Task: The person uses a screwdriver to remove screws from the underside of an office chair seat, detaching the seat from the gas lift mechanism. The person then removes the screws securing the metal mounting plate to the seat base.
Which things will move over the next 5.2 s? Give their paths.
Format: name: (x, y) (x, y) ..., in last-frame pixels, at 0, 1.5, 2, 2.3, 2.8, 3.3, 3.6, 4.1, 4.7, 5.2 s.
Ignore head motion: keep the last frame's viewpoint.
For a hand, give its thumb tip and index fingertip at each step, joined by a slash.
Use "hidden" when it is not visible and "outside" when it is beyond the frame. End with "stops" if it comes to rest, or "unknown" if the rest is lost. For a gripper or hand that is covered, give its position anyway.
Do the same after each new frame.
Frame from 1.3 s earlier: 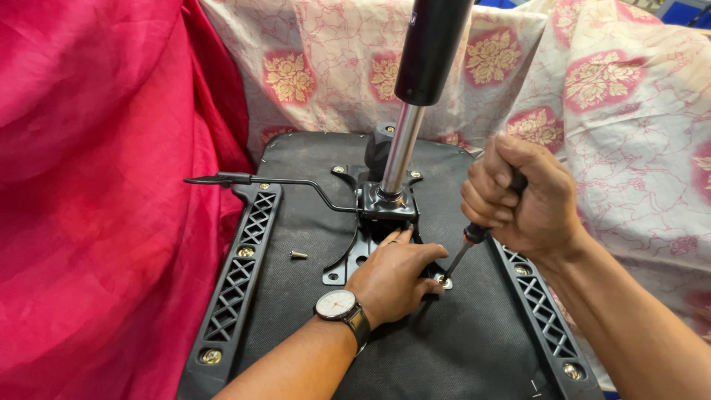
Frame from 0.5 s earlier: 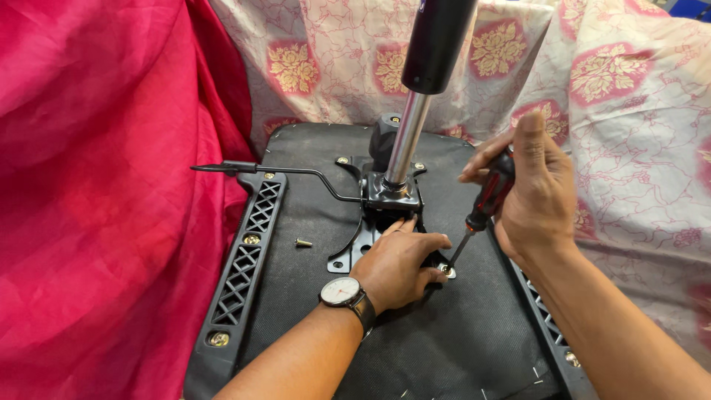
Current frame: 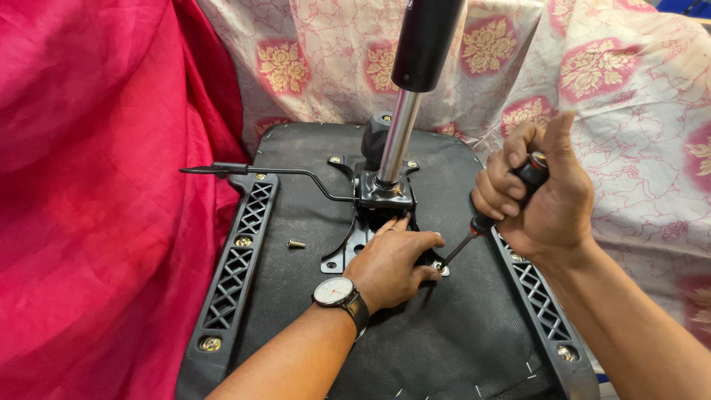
red and black screwdriver: (492, 213) (465, 221) (486, 227) (489, 223) (476, 223) (469, 218) (480, 226) (480, 231) (481, 222) (491, 221)
left hand: (438, 279)/(440, 242) (437, 278)/(442, 240) (435, 276)/(439, 241) (436, 277)/(439, 242) (446, 274)/(445, 246) (460, 249)/(453, 236) (468, 260)/(455, 244) (464, 263)/(447, 255) (461, 263)/(449, 251) (467, 256)/(458, 243)
right hand: (564, 116)/(520, 162) (486, 136)/(472, 177) (563, 135)/(516, 174) (539, 149)/(501, 183) (514, 168)/(477, 178) (487, 184)/(490, 155) (481, 212)/(490, 173) (471, 235)/(493, 204) (482, 217)/(497, 175) (491, 207)/(513, 157)

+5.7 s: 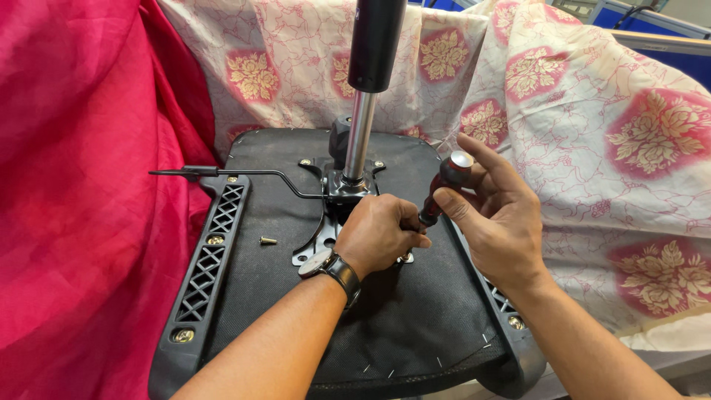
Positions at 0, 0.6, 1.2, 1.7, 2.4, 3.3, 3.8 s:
red and black screwdriver: (435, 201) (443, 202) (462, 209) (454, 200) (461, 204) stops
left hand: (426, 243)/(419, 228) (434, 245)/(431, 228) (422, 252)/(411, 241) (425, 249)/(418, 236) (429, 247)/(426, 235) (427, 255)/(402, 245) (422, 249)/(413, 246)
right hand: (442, 194)/(456, 144) (447, 191)/(461, 155) (440, 204)/(442, 177) (432, 202)/(441, 167) (427, 206)/(439, 175) (418, 201)/(434, 192) (415, 201)/(427, 201)

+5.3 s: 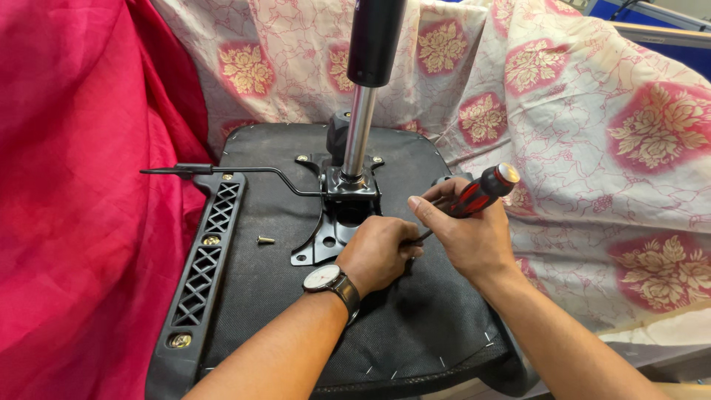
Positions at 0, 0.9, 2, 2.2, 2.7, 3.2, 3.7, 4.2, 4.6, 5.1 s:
red and black screwdriver: (465, 204) (453, 206) (499, 198) (474, 216) (442, 257) (422, 224) stops
left hand: (425, 250)/(418, 237) (427, 255)/(406, 246) (405, 264)/(399, 239) (402, 263)/(396, 237) (404, 262)/(397, 236) (408, 273)/(394, 246) (401, 269)/(395, 243) stops
right hand: (415, 202)/(424, 202) (409, 203)/(418, 202) (457, 189)/(462, 189) (440, 211)/(443, 201) (451, 249)/(427, 243) (413, 257)/(415, 238) (404, 254)/(409, 247) (406, 255)/(407, 247) (410, 256)/(415, 250) (403, 252)/(415, 247)

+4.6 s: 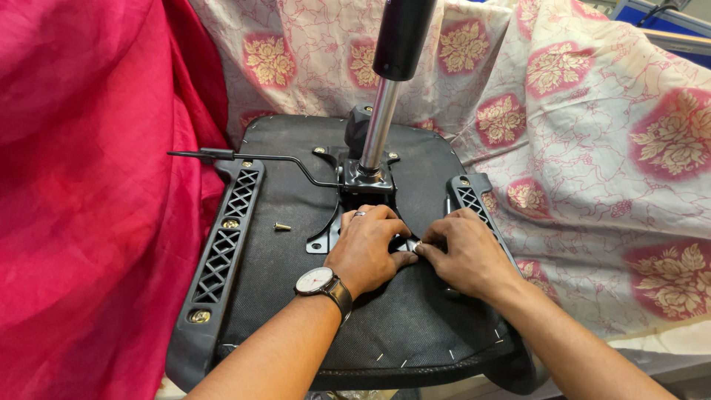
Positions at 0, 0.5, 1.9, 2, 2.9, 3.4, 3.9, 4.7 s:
brass screw with washer: (418, 246) (413, 243) (420, 244) (418, 247) (415, 246) (418, 247) (413, 240) (441, 233)
left hand: (415, 261)/(408, 237) (413, 262)/(406, 237) (415, 261)/(407, 238) (413, 260)/(407, 238) (413, 262)/(408, 222) (412, 262)/(409, 224) (412, 261)/(410, 224) (418, 265)/(412, 232)
right hand: (423, 251)/(428, 245) (416, 246)/(428, 242) (441, 231)/(447, 227) (422, 243)/(436, 243) (415, 246)/(426, 246) (416, 249)/(427, 245) (416, 242)/(430, 239) (442, 237)/(435, 223)

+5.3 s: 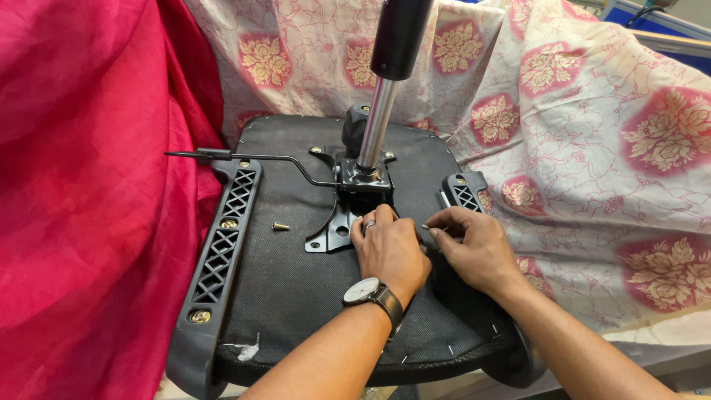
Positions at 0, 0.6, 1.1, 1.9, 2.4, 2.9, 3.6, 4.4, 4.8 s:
brass screw: (281, 227) (281, 227) (281, 227) (281, 227) (308, 211) (335, 196) (420, 217) (503, 218) (502, 226)
brass screw with washer: (428, 228) (422, 226) (423, 234) (417, 243) (438, 208) (431, 225) (450, 221) (499, 217) (502, 224)
left hand: (422, 251)/(415, 241) (408, 219)/(402, 214) (416, 234)/(418, 230) (387, 239)/(386, 234) (286, 221)/(286, 214) (358, 194)/(346, 198) (433, 211)/(425, 214) (517, 233)/(500, 214) (510, 234)/(500, 220)
right hand: (434, 231)/(433, 224) (430, 236)/(427, 227) (428, 238)/(426, 230) (420, 249)/(413, 235) (439, 212)/(435, 204) (440, 212)/(423, 209) (464, 216)/(443, 211) (513, 215)/(495, 209) (514, 217)/(492, 213)

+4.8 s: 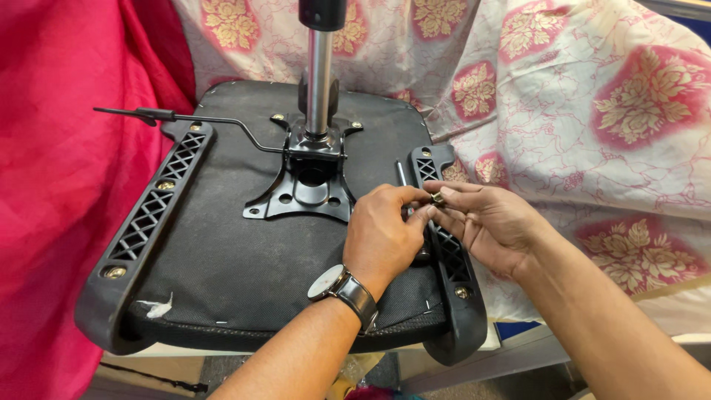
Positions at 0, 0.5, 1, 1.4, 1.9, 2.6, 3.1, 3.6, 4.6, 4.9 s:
red and black screwdriver: (409, 207) (409, 207) (409, 207) (409, 207) (409, 207) (398, 121) (388, 93) (377, 86) (380, 81) (388, 23)
brass screw: (437, 200) (405, 198) (335, 233) stops
brass screw with washer: (440, 199) (409, 195) (344, 229) stops
left hand: (430, 206)/(425, 192) (381, 215)/(378, 207) (232, 157)/(230, 153) (231, 154)/(228, 151) (243, 141)/(241, 137) (292, 149)/(287, 115) (313, 166)/(294, 119) (311, 167)/(292, 121) (325, 82)/(305, 74) (328, 77)/(314, 73)
right hand: (447, 190)/(430, 187) (411, 189)/(398, 189) (327, 244)/(329, 221) (346, 219)/(351, 209) (377, 209)/(405, 187) (402, 99)/(411, 106) (383, 67)/(396, 70) (367, 60)/(382, 63) (377, 50)/(392, 30) outside

